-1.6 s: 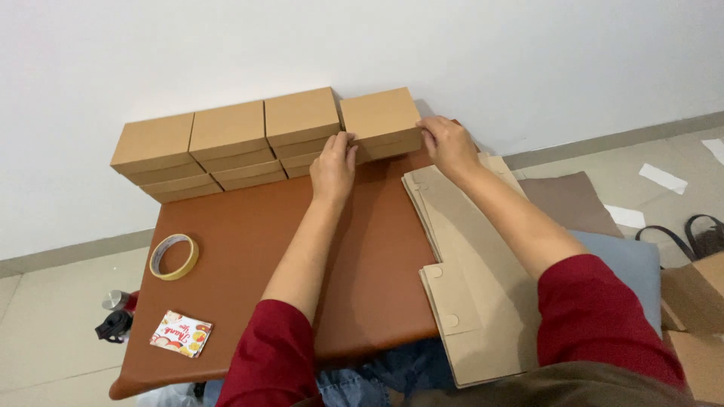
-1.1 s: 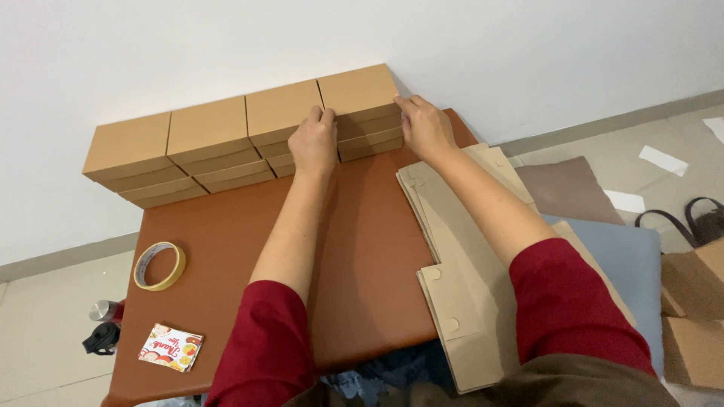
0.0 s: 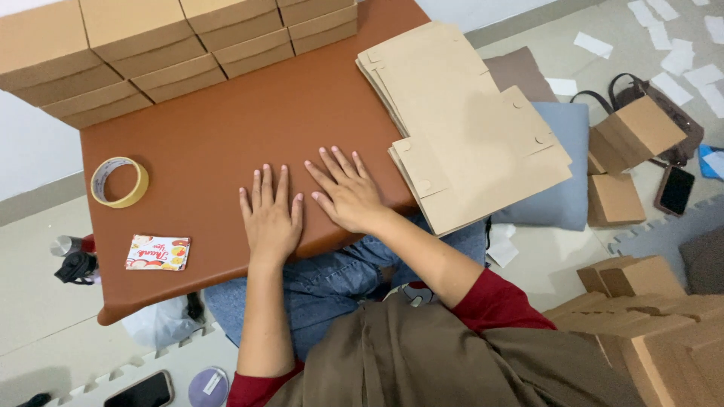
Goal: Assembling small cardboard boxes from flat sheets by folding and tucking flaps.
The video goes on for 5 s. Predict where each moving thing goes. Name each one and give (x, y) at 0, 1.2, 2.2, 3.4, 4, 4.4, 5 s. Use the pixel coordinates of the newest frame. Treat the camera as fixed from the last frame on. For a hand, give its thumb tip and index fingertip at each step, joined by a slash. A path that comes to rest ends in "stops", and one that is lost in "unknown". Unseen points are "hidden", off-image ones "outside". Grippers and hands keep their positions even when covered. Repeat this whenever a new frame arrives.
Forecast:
die-cut cardboard box sheet: (458, 124) (475, 126) (397, 169) (256, 173) (266, 178) (273, 187) (260, 179)
left hand: (300, 196)/(285, 169) (429, 176)/(429, 176) (322, 198)/(332, 198) (242, 257)/(237, 225) (274, 257)/(251, 224) (293, 284)/(272, 235) (264, 239)/(196, 215)
right hand: (316, 195)/(310, 165) (439, 180)/(443, 182) (474, 222)/(454, 215) (309, 265)/(303, 223) (295, 279)/(283, 237) (352, 256)/(327, 206) (321, 208)/(311, 187)

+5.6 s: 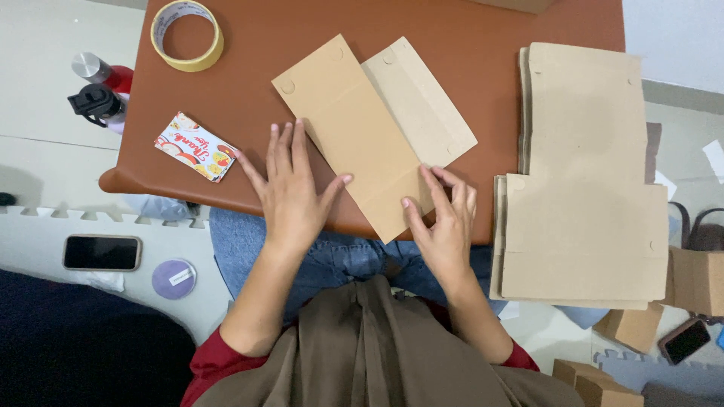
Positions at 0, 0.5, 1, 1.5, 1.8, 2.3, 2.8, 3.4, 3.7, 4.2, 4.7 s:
die-cut cardboard box sheet: (373, 133) (375, 135) (374, 149) (397, 139) (395, 130) (394, 136) (392, 133) (429, 113) (439, 109) (399, 108) (398, 103)
left hand: (346, 183)/(300, 123) (311, 102)/(266, 65) (420, 205)/(406, 148) (387, 214)/(414, 172) (374, 209)/(400, 156) (377, 211)/(396, 167) (361, 211)/(389, 161) (347, 166)/(338, 139) (391, 174)/(404, 156) (387, 166)/(380, 114) (395, 178)/(394, 139)
right hand: (403, 200)/(418, 166) (403, 200)/(426, 168) (426, 218)/(443, 181) (466, 198)/(465, 163) (428, 206)/(446, 164) (424, 107)/(443, 76) (430, 208)/(434, 187) (539, 156)/(532, 137) (531, 146)/(546, 115) (386, 181)/(392, 135) (436, 113)/(438, 88)

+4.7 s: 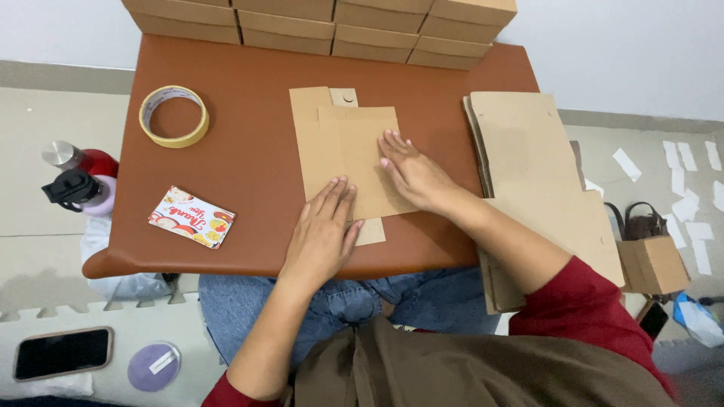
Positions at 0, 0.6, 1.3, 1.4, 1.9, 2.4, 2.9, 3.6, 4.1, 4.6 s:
die-cut cardboard box sheet: (351, 158) (339, 164) (340, 170) (343, 160) (337, 121) (347, 127) (352, 152) (349, 155) (345, 146) (343, 150)
left hand: (360, 223)/(352, 189) (317, 206)/(311, 170) (350, 236)/(329, 198) (369, 248)/(350, 211) (393, 233)/(380, 195) (328, 189)/(326, 150) (351, 262)/(352, 243) (362, 260)/(367, 233) (332, 250)/(306, 220) (334, 261)/(322, 232)
right hand: (384, 161)/(382, 141) (362, 227)/(366, 169) (419, 168)/(427, 174) (422, 142)/(428, 153) (384, 76)/(387, 75) (428, 186)/(422, 172) (430, 252)/(427, 236) (375, 261)/(379, 226) (367, 240)/(369, 221) (360, 241)/(363, 225)

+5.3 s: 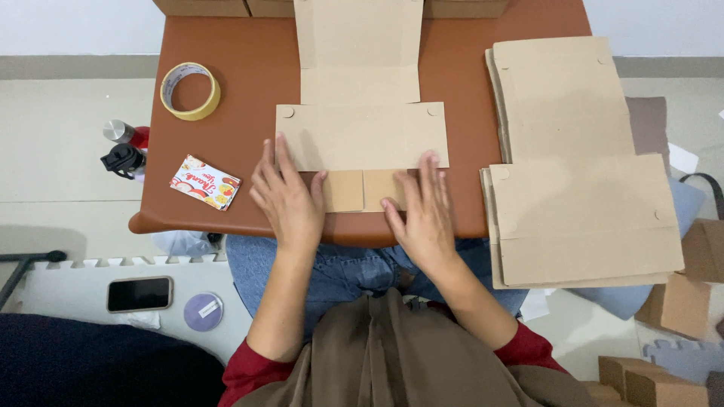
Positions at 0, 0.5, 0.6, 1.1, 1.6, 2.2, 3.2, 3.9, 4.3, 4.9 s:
die-cut cardboard box sheet: (360, 106) (363, 104) (367, 103) (364, 90) (364, 122) (359, 144) (364, 140) (373, 140) (364, 132) (283, 108)
left hand: (324, 174)/(282, 135) (327, 178)/(318, 133) (329, 176)/(330, 136) (353, 129)/(345, 101) (348, 137)/(347, 133) (341, 159)/(332, 129) (341, 117)/(335, 82) (364, 74)/(338, 45) (298, 67)/(292, 38) (275, 153)/(275, 135)
right hand: (384, 200)/(397, 175) (385, 201)/(429, 137) (387, 197)/(425, 134) (392, 150)/(389, 120) (390, 139)/(385, 128) (384, 162)/(387, 134) (388, 117)/(394, 83) (380, 70)/(400, 39) (384, 40)/(371, 17) (229, 33)/outside

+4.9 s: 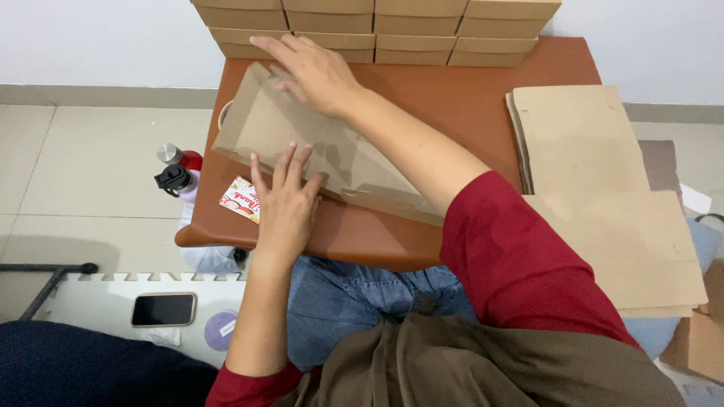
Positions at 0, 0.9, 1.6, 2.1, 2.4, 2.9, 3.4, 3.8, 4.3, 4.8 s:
die-cut cardboard box sheet: (328, 153) (353, 162) (355, 165) (354, 166) (353, 168) (356, 168) (368, 177) (418, 173) (420, 182) (418, 180)
left hand: (318, 193)/(320, 177) (392, 211)/(393, 213) (423, 221)/(416, 229) (425, 225)/(417, 239) (426, 218)/(417, 230) (428, 230)/(429, 222) (430, 251)/(432, 255) (369, 235)/(375, 245) (435, 277)/(433, 273) (413, 278)/(408, 283)
right hand: (286, 87)/(256, 39) (454, 234)/(455, 228) (437, 208)/(437, 210) (438, 213)/(440, 215) (434, 216)/(433, 217) (439, 219)/(436, 222) (457, 155)/(448, 161) (506, 183)/(476, 186) (472, 224)/(458, 223) (469, 251)/(459, 253)

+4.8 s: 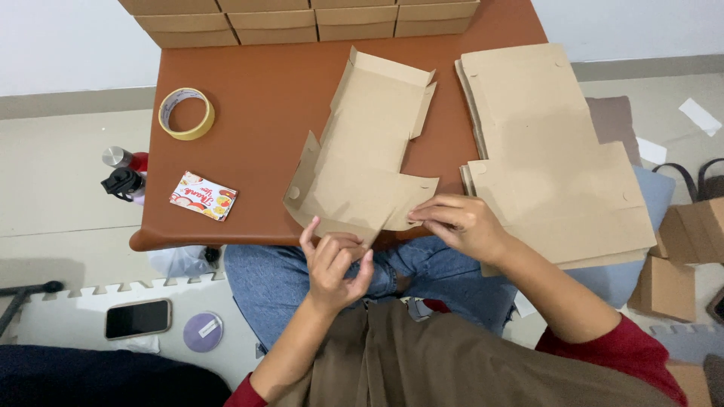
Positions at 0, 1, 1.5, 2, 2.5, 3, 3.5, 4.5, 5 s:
left hand: (369, 249)/(365, 255) (383, 236)/(372, 225) (385, 247)/(375, 229) (372, 237)/(373, 229) (341, 232)/(343, 220) (352, 198)/(357, 195) (356, 202)/(357, 207) (354, 201)/(354, 212) (361, 204)/(356, 197)
right hand: (424, 216)/(414, 219) (389, 227)/(391, 233) (390, 230)/(387, 228) (375, 230)/(386, 235) (383, 222)/(368, 193) (400, 178)/(394, 166) (364, 183)/(369, 189) (364, 194)/(365, 197) (361, 196)/(361, 193)

